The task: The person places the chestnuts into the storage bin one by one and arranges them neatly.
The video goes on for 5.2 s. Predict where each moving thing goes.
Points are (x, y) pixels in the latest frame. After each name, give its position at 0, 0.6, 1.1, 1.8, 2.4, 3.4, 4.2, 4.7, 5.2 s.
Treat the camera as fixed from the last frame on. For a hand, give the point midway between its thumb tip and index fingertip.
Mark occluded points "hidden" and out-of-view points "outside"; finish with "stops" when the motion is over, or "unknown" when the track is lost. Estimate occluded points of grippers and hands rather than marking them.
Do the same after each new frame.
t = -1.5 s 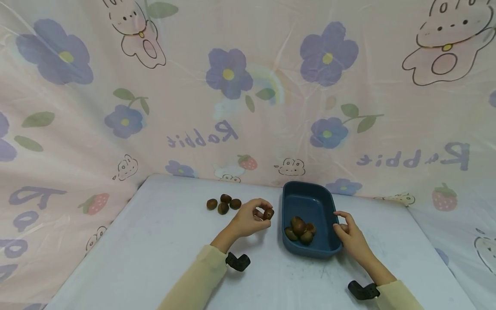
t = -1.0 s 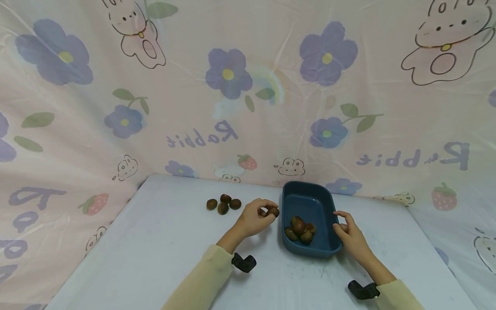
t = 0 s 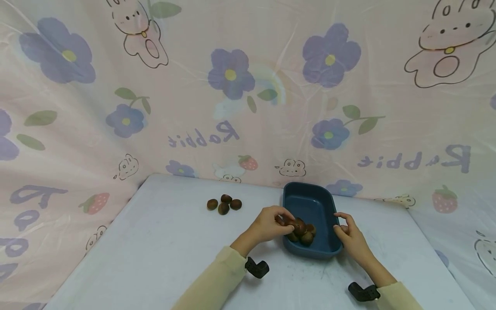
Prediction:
brown chestnut: (289, 223) (292, 226) (291, 226) (291, 227) (291, 229) (292, 234) stops
left hand: (296, 226) (299, 232) (298, 232) (297, 232) (298, 229) (284, 222) (274, 219) (261, 215) (250, 212)

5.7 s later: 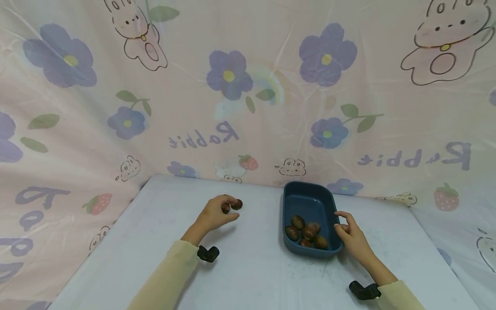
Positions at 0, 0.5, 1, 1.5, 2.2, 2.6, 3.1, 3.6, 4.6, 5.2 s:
brown chestnut: (226, 208) (226, 208) (224, 207) (224, 206) (224, 208) (225, 208) (227, 208) (229, 209) (247, 211) (258, 214)
left hand: (239, 210) (233, 209) (230, 210) (229, 210) (228, 212) (229, 212) (232, 211) (234, 212) (252, 215) (264, 216)

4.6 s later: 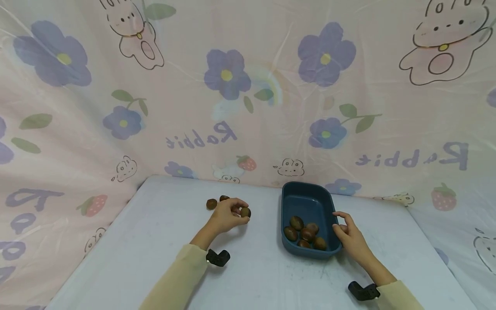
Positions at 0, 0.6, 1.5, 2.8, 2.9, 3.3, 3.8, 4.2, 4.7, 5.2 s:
brown chestnut: (245, 212) (257, 215) (278, 217) (295, 225) stops
left hand: (250, 216) (263, 217) (284, 220) (303, 229) (303, 229) (307, 233) (306, 235) (306, 234) (306, 232) (305, 227)

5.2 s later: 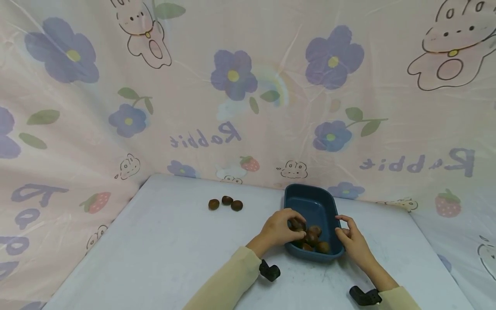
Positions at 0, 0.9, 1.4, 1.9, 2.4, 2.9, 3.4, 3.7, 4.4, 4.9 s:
left hand: (308, 230) (287, 217) (276, 212) (267, 208) (256, 205) (242, 201) (232, 202) (228, 201) (220, 201) (218, 202)

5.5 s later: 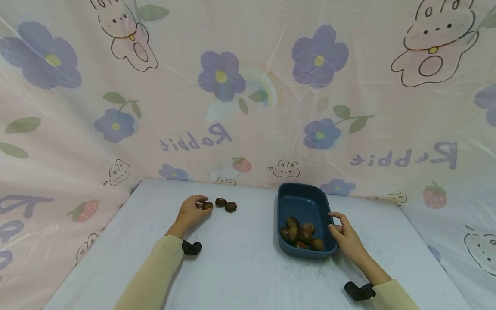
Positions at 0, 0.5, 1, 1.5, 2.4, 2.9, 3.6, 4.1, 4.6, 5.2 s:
brown chestnut: (207, 206) (207, 206) (206, 207) (205, 208) (214, 209) (225, 209) (247, 214) (266, 222) (279, 224) (292, 227)
left hand: (210, 206) (211, 207) (210, 208) (209, 210) (218, 211) (230, 210) (252, 216) (271, 223) (284, 227) (298, 229)

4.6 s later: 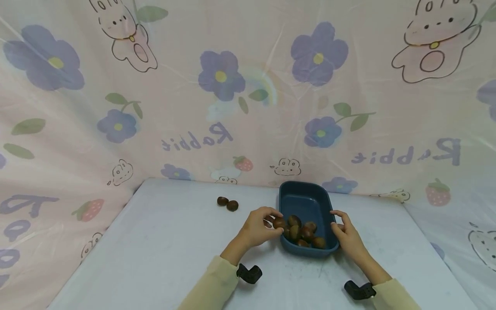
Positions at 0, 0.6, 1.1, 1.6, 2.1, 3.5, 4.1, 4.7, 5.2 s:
brown chestnut: (280, 223) (293, 225) (298, 228) (300, 229) (302, 234) (300, 232) (308, 235) stops
left hand: (285, 225) (299, 228) (305, 232) (307, 233) (310, 238) (308, 234) (302, 227) (273, 216) (251, 211)

